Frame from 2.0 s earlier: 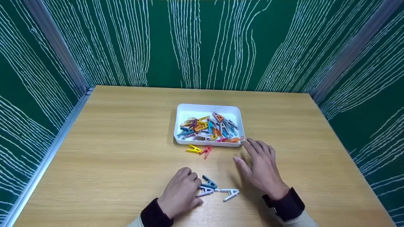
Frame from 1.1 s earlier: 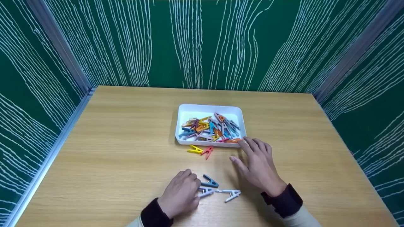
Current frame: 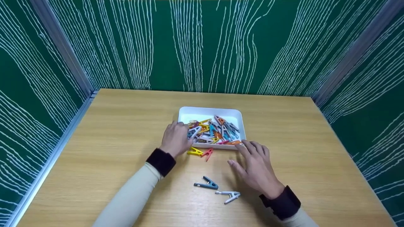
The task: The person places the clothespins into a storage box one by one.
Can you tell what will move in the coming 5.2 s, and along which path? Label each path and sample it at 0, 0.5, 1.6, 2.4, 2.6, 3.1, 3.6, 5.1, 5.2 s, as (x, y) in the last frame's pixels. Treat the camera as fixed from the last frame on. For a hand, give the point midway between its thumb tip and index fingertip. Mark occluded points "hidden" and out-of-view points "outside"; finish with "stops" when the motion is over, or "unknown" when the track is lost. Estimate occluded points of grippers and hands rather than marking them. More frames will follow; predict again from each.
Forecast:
pale lavender clothespin: (196, 131) (192, 119) (194, 115) stops
dark teal clothespin: (210, 184) (210, 184) (210, 184) (210, 184) (210, 184) (211, 184) (206, 152) (205, 122) (205, 122)
left hand: (199, 135) (197, 122) (204, 137) (218, 178) (217, 181) (212, 183) (210, 154) (204, 117) (205, 119)
right hand: (240, 151) (240, 151) (240, 152) (238, 157) (238, 160) stops

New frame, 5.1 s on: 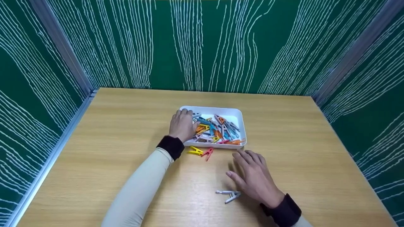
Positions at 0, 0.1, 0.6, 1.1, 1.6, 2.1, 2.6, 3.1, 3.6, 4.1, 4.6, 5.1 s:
white clothespin: (232, 195) (232, 195) (232, 195) (232, 195) (226, 192) (227, 186) (223, 186) (224, 178) (229, 146) (226, 125) (216, 123) (214, 122)
left hand: (204, 117) (205, 118) (207, 124) (205, 139) (199, 150) (199, 150) (195, 154) (197, 154) (199, 155) stops
right hand: (238, 162) (238, 162) (238, 162) (239, 174) (236, 199) (234, 191) (239, 190) (238, 180) (240, 148) (235, 126) (228, 117) (230, 120)

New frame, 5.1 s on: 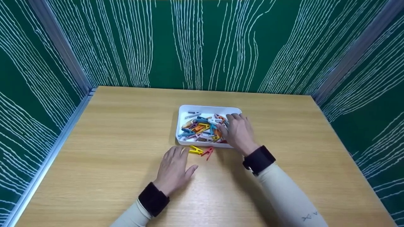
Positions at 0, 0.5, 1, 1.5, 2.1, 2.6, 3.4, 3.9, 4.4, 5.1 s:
yellow clothespin: (196, 151) (196, 151) (196, 151) (196, 155) (194, 160) (197, 146) (202, 122) (203, 128) stops
left hand: (201, 155) (202, 155) (205, 154) (200, 155) (195, 158) (200, 146) (205, 124) (206, 125) (204, 133) (213, 155)
right hand: (231, 119) (235, 131) (241, 144) (243, 144) (243, 150) (237, 154) stops

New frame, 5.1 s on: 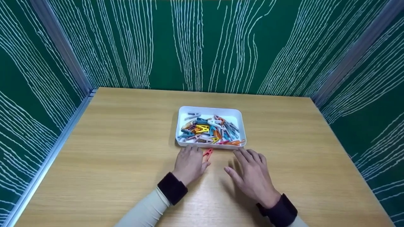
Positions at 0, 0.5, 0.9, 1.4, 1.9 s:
red clothespin: (208, 154) (209, 153) (210, 152) (211, 156) (204, 139)
left hand: (213, 156) (216, 155) (214, 155) (212, 158) (206, 142)

